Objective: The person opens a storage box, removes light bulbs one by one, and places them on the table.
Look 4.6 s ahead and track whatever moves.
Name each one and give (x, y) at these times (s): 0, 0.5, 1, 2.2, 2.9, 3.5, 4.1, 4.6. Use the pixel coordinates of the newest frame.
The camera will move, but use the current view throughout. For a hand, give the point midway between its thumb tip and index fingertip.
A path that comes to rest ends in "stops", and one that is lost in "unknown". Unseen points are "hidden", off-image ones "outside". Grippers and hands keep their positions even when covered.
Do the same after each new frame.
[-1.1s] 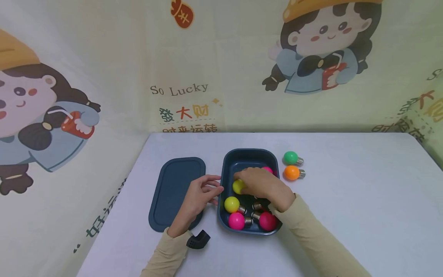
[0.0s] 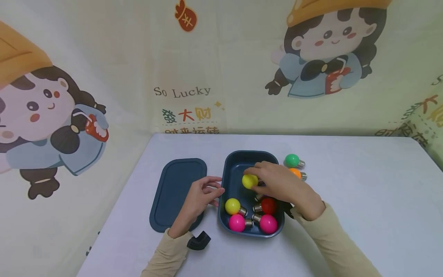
yellow light bulb: (251, 181) (260, 179) (269, 181) (294, 189) (297, 196) stops
right hand: (250, 185) (261, 183) (271, 186) (295, 194) (297, 202) (298, 197) (295, 192) (285, 190)

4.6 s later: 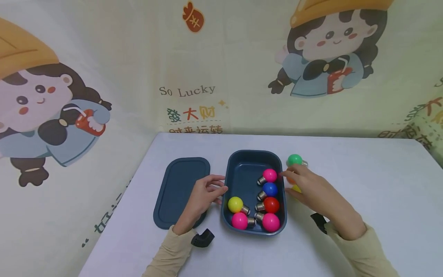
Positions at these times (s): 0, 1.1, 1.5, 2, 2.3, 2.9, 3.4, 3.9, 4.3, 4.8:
yellow light bulb: (237, 205) (237, 205) (237, 205) (237, 205) (235, 205) (237, 203) (236, 200) (244, 197) (252, 195) (264, 193)
right hand: (285, 186) (249, 193) (242, 198) (233, 202) (233, 202) (235, 206) (234, 206) (242, 203) (250, 200) (262, 200)

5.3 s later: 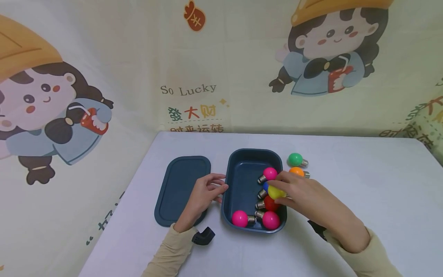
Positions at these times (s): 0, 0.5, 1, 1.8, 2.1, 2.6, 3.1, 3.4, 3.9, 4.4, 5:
yellow light bulb: (277, 192) (289, 194) (298, 198) (302, 207) (303, 206) (303, 203) stops
right hand: (276, 198) (287, 202) (296, 208) (300, 213) (301, 214) (303, 209) (302, 204) (303, 204) (298, 204) (292, 203) (278, 209)

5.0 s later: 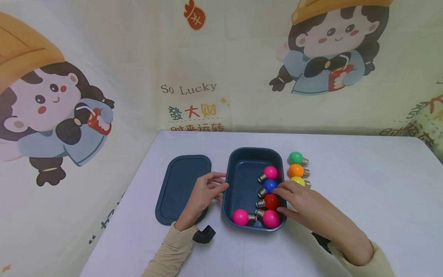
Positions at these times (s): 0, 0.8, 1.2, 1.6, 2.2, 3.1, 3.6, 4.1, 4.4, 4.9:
pink light bulb: (242, 217) (242, 217) (242, 217) (242, 217) (239, 215) (240, 210) (247, 206) (261, 202) (272, 202) (289, 203)
right hand: (277, 207) (258, 215) (247, 216) (242, 220) (239, 218) (239, 214) (247, 212) (263, 210) (272, 209) (290, 211)

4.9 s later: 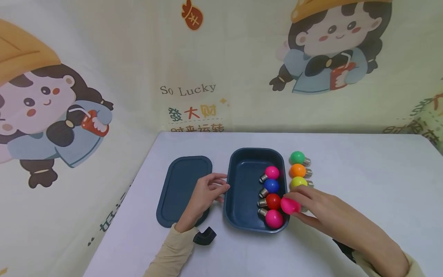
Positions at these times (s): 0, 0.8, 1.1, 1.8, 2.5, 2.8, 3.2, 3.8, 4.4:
pink light bulb: (291, 205) (306, 214) stops
right hand: (292, 213) (306, 222) (306, 225) (309, 223) (308, 218) (301, 209) (293, 198) (281, 186) (273, 181)

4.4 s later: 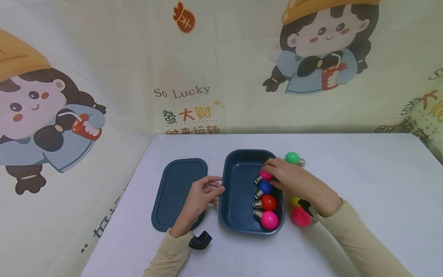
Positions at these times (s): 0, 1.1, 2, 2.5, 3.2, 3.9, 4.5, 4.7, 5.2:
pink light bulb: (265, 175) (264, 175) (262, 173) (261, 173) (265, 170) (279, 168) (295, 168) (299, 169) (310, 169)
right hand: (268, 182) (263, 178) (261, 176) (260, 175) (266, 175) (281, 176) (296, 175) unknown

